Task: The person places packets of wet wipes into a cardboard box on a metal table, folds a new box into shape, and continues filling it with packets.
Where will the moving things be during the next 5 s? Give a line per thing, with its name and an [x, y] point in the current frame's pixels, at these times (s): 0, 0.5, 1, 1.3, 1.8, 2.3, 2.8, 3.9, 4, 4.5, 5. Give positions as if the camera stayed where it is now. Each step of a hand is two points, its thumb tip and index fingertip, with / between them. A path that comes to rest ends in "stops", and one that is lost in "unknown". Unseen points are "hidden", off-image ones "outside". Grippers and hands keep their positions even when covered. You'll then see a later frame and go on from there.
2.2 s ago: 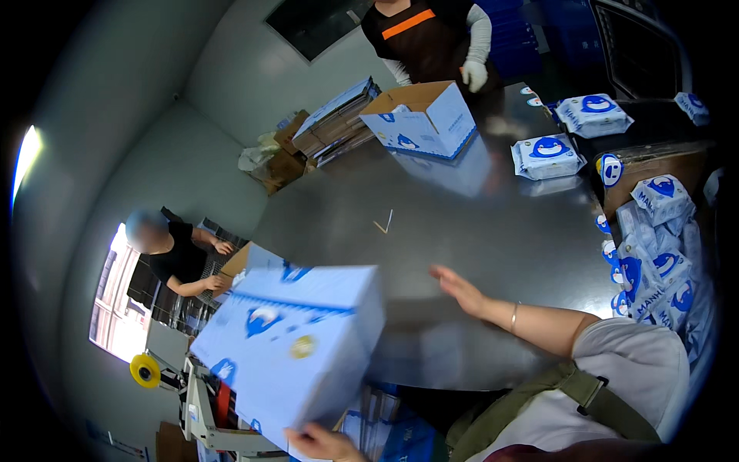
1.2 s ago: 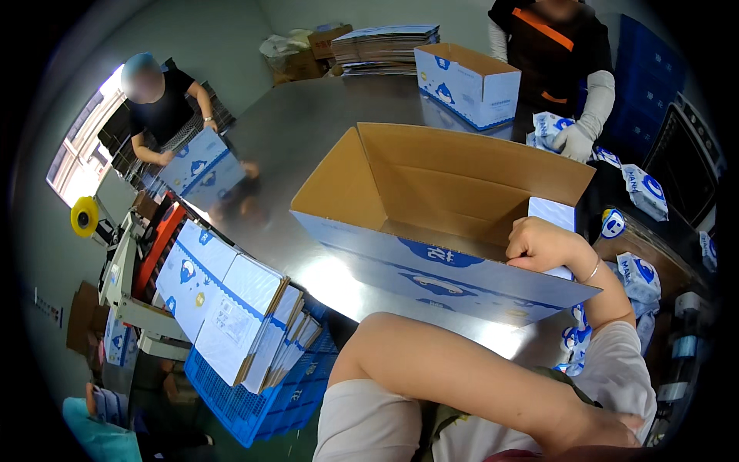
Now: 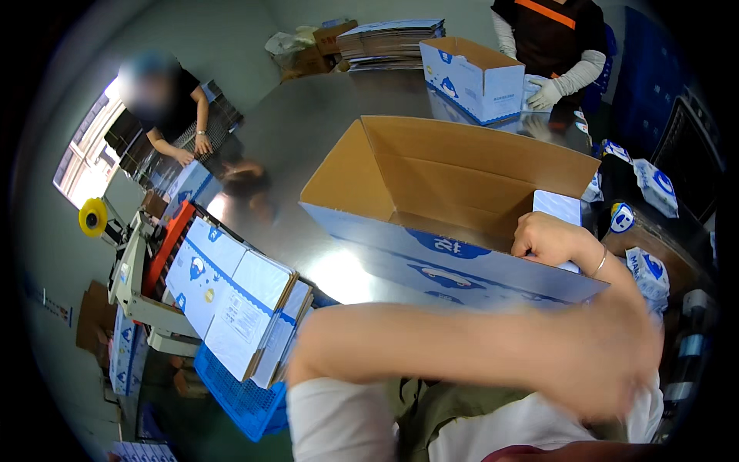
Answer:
blue printed cardboard box: [450, 214] [459, 217] [478, 219] [484, 172] [459, 233] [412, 204] [416, 203] [387, 193] stops
wet wipes packet: hidden hidden [691, 183] [691, 183] [691, 183] [691, 183] [525, 203] [334, 246] stops
wet wipes packet: hidden hidden hidden [610, 147] [610, 147] [610, 147] [610, 147] [610, 147] [610, 147] [610, 147] [538, 288]
wet wipes packet: hidden hidden hidden hidden [640, 165] [640, 165] [640, 165] [640, 165] [640, 165] [567, 137] [520, 271]
left hand: [615, 350]/[660, 300] [368, 255]/[376, 206] [346, 245]/[318, 243] [448, 270]/[434, 244] [402, 243]/[396, 209] [317, 227]/[311, 225] [328, 220]/[317, 220] [309, 191]/[304, 177] [383, 238]/[383, 223] [413, 310]/[409, 300] [463, 352]/[451, 304]
right hand: [511, 265]/[524, 257] [504, 259]/[510, 250] [521, 271]/[516, 206] [561, 267]/[562, 219] [491, 263]/[479, 253] [508, 215]/[493, 181] [541, 235]/[541, 202] [537, 275]/[537, 244] [582, 227]/[584, 192] [569, 165]/[563, 132] [528, 304]/[517, 264]

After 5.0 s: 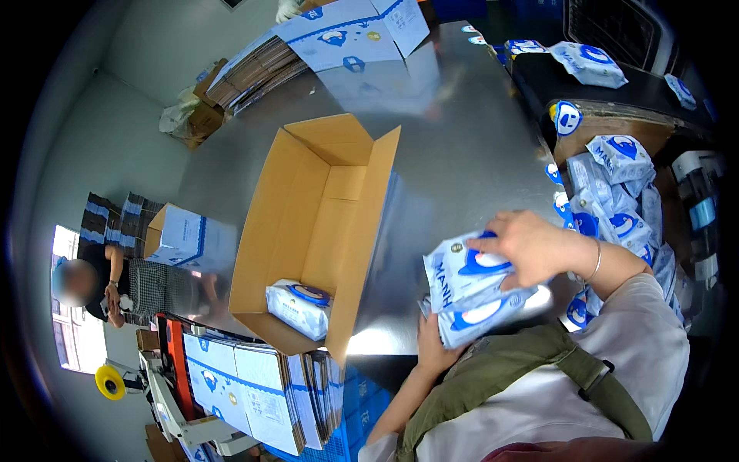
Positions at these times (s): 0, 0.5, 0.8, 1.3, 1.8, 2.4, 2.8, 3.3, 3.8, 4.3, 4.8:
blue printed cardboard box: [314, 231] [314, 231] [314, 231] [314, 231] [314, 231] [314, 231] [314, 231] [314, 231] [314, 231] [313, 256] [320, 282]
wet wipes packet: [483, 316] [496, 339] [516, 335] [499, 321] [499, 321] [499, 321] [474, 329] [459, 316] [283, 280] [303, 274] [303, 274]
wet wipes packet: [470, 269] [482, 275] [491, 282] [489, 285] [479, 281] [488, 285] [479, 284] [475, 275] [311, 227] [277, 314] [277, 314]
wet wipes packet: [589, 64] [589, 64] [589, 64] [589, 64] [589, 64] [515, 224] [511, 193] [490, 238] [371, 123] [334, 213] [334, 213]
wet wipes packet: [680, 91] [680, 91] [680, 91] [680, 91] [498, 54] [525, 187] [512, 154] [497, 204] [406, 51] [349, 181] [349, 181]
left hand: [469, 336]/[433, 300] [451, 301]/[432, 278] [515, 303]/[484, 258] [508, 292]/[476, 266] [506, 285]/[472, 262] [511, 291]/[484, 265] [454, 358]/[433, 346] [454, 318]/[457, 311] [309, 293]/[281, 269] [371, 310]/[348, 284] [269, 363]/[237, 362]
right hand: [506, 273]/[474, 238] [471, 263]/[458, 251] [477, 253]/[468, 248] [543, 87]/[535, 57] [496, 75]/[473, 53] [524, 240]/[504, 192] [510, 176]/[487, 145] [526, 194]/[495, 176] [485, 95]/[439, 38] [408, 208]/[395, 186] [434, 329]/[436, 246]

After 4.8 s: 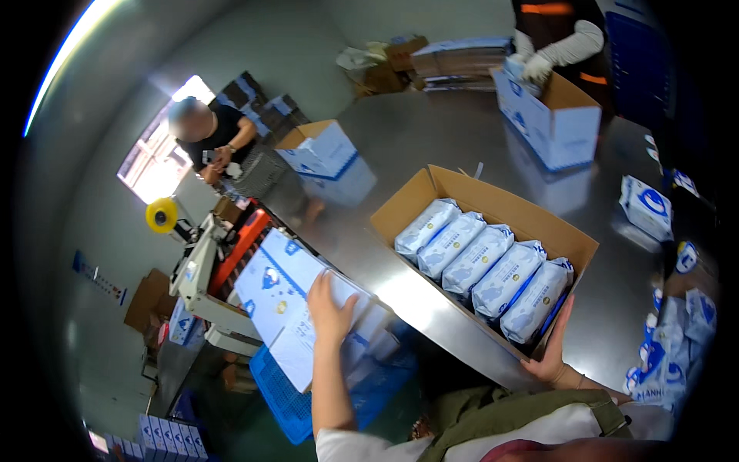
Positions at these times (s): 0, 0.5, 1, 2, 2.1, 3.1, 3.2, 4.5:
blue printed cardboard box: [485, 260] [342, 169] stops
blue printed cardboard box: [298, 303] [290, 306] [307, 258] [542, 252] [536, 244] [555, 273] [558, 262] [479, 214]
left hand: [357, 298]/[331, 277] [289, 345]/[277, 352] [313, 345]/[307, 345] [445, 263]/[428, 213] [448, 251]/[423, 203] [517, 328]/[520, 307] [483, 269]/[479, 245] [393, 235]/[386, 233]
right hand: [523, 359]/[566, 295] [479, 297]/[475, 269] [505, 274]/[503, 257] [588, 194]/[588, 169] [588, 179]/[588, 152] [558, 295]/[550, 280] [572, 304]/[561, 295] [646, 212]/[643, 180]

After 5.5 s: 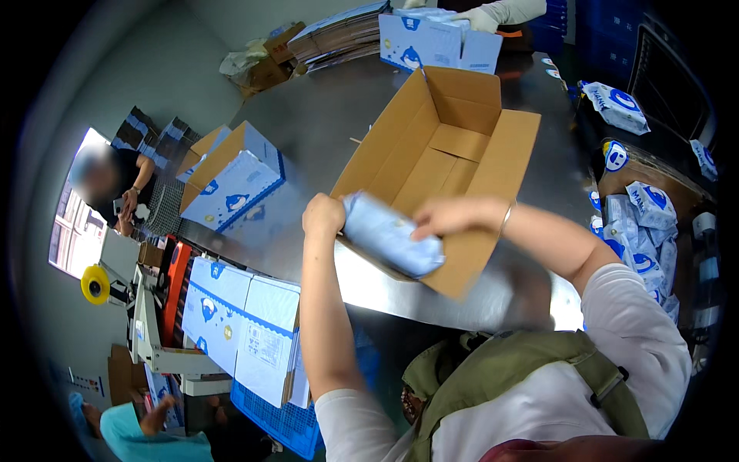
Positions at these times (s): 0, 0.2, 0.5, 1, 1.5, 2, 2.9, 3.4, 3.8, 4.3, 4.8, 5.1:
blue printed cardboard box: [436, 176] [438, 186] [383, 188] [390, 174] stops
wet wipes packet: [390, 233] [389, 242] [343, 240] stops
wet wipes packet: [614, 107] [614, 107] [614, 107] [614, 107] [614, 107] [549, 213] [527, 269] [520, 271] [513, 276] [506, 282] [470, 276] [485, 264]
wet wipes packet: [703, 159] [703, 159] [703, 159] [703, 159] [582, 72] [550, 191] [501, 237] [495, 243] [493, 246] [493, 250] [488, 240] [505, 234]
wet wipes packet: hidden hidden [586, 106] [586, 106] [586, 106] [586, 106] [586, 106] [586, 106] [586, 106] [543, 177] [512, 200] [528, 211]
wet wipes packet: hidden hidden hidden hidden hidden hidden hidden [653, 117] [598, 85] [561, 124] [541, 162] [573, 178]
left hand: [344, 197]/[328, 206] [344, 205]/[330, 207] [297, 216]/[284, 208] [459, 259]/[440, 234] [455, 258]/[439, 237] [455, 257]/[442, 237] [467, 299]/[478, 236] [463, 293]/[476, 240] [467, 293]/[479, 243] [466, 292]/[484, 245] [449, 294]/[427, 277] [499, 239]/[482, 214]
right hand: [418, 241]/[414, 224] [432, 259]/[417, 233] [521, 245]/[523, 213] [622, 143]/[616, 111] [569, 112]/[558, 81] [544, 255]/[530, 209] [519, 221]/[507, 174] [666, 148]/[660, 111] [604, 110]/[599, 80] [555, 178]/[543, 139] [525, 192]/[509, 176] [516, 212]/[503, 194]

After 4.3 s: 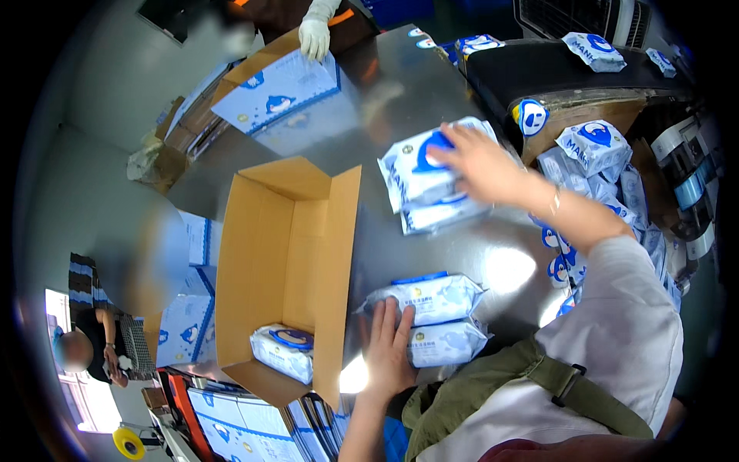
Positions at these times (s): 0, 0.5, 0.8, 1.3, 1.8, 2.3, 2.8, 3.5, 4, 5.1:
blue printed cardboard box: [286, 277] [286, 277] [286, 277] [286, 277] [284, 270] [282, 265] [302, 325] [191, 321] stops
blue printed cardboard box: hidden hidden hidden hidden hidden [247, 443] [247, 443] [256, 425] [218, 439] [348, 258]
wet wipes packet: [445, 343] [413, 329] [415, 318] [457, 307] [213, 386] [267, 337] [267, 337] [267, 337] hidden hidden
wet wipes packet: [425, 299] [418, 286] [432, 275] [493, 269] [240, 343] [277, 289] [277, 289] [277, 289] hidden hidden
wet wipes packet: [445, 213] [423, 240] [448, 239] [516, 217] [335, 169] [291, 230] [291, 230] [291, 230] hidden hidden
wet wipes packet: [433, 165] [435, 198] [484, 195] [555, 193] [467, 68] [290, 198] [290, 198] [290, 198] hidden hidden
left hand: [414, 354]/[409, 309] [400, 358]/[375, 343] [423, 294]/[398, 268] [437, 275]/[406, 238] [271, 371]/[228, 362] [337, 311]/[285, 307] [285, 401]/[283, 382] [291, 459]/outside outside [275, 304]/[229, 287]
right hand: [466, 188]/[432, 152] [436, 220]/[414, 202] [435, 245]/[415, 223] [534, 237]/[513, 180] [507, 175]/[455, 66] [321, 211]/[314, 195] [396, 345]/[375, 293] [391, 344]/[365, 327] [355, 277]/[338, 256] [336, 239]/[348, 192]

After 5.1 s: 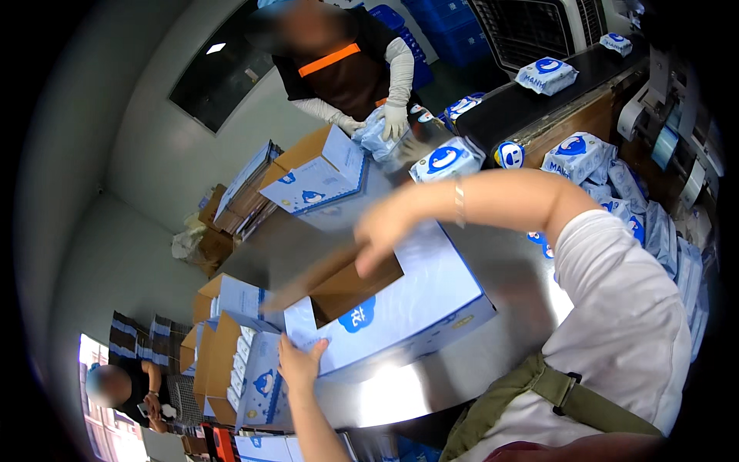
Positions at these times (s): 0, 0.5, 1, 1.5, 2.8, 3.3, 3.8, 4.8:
blue printed cardboard box: [381, 298] [378, 280] [397, 323] [379, 326] [356, 322] [371, 299] [336, 318] [326, 333]
wet wipes packet: hidden [613, 72] [613, 72] [613, 72] [423, 220] [349, 384] [320, 388] [320, 388]
wet wipes packet: hidden hidden hidden hidden [495, 131] [495, 131] [495, 131] [397, 156]
left hand: [325, 345]/[285, 335] [421, 352]/[388, 343] [398, 382]/[385, 362] [314, 384]/[309, 382] [304, 377]/[298, 381] [302, 359]/[299, 364] [281, 374]/[273, 376] [436, 347]/[409, 341]
right hand: [365, 273]/[373, 246] [487, 270]/[460, 226] [445, 327]/[430, 327] [445, 342]/[414, 323] [463, 234]/[447, 183] [363, 378]/[351, 363] [444, 332]/[423, 313] [446, 161]/[418, 143]

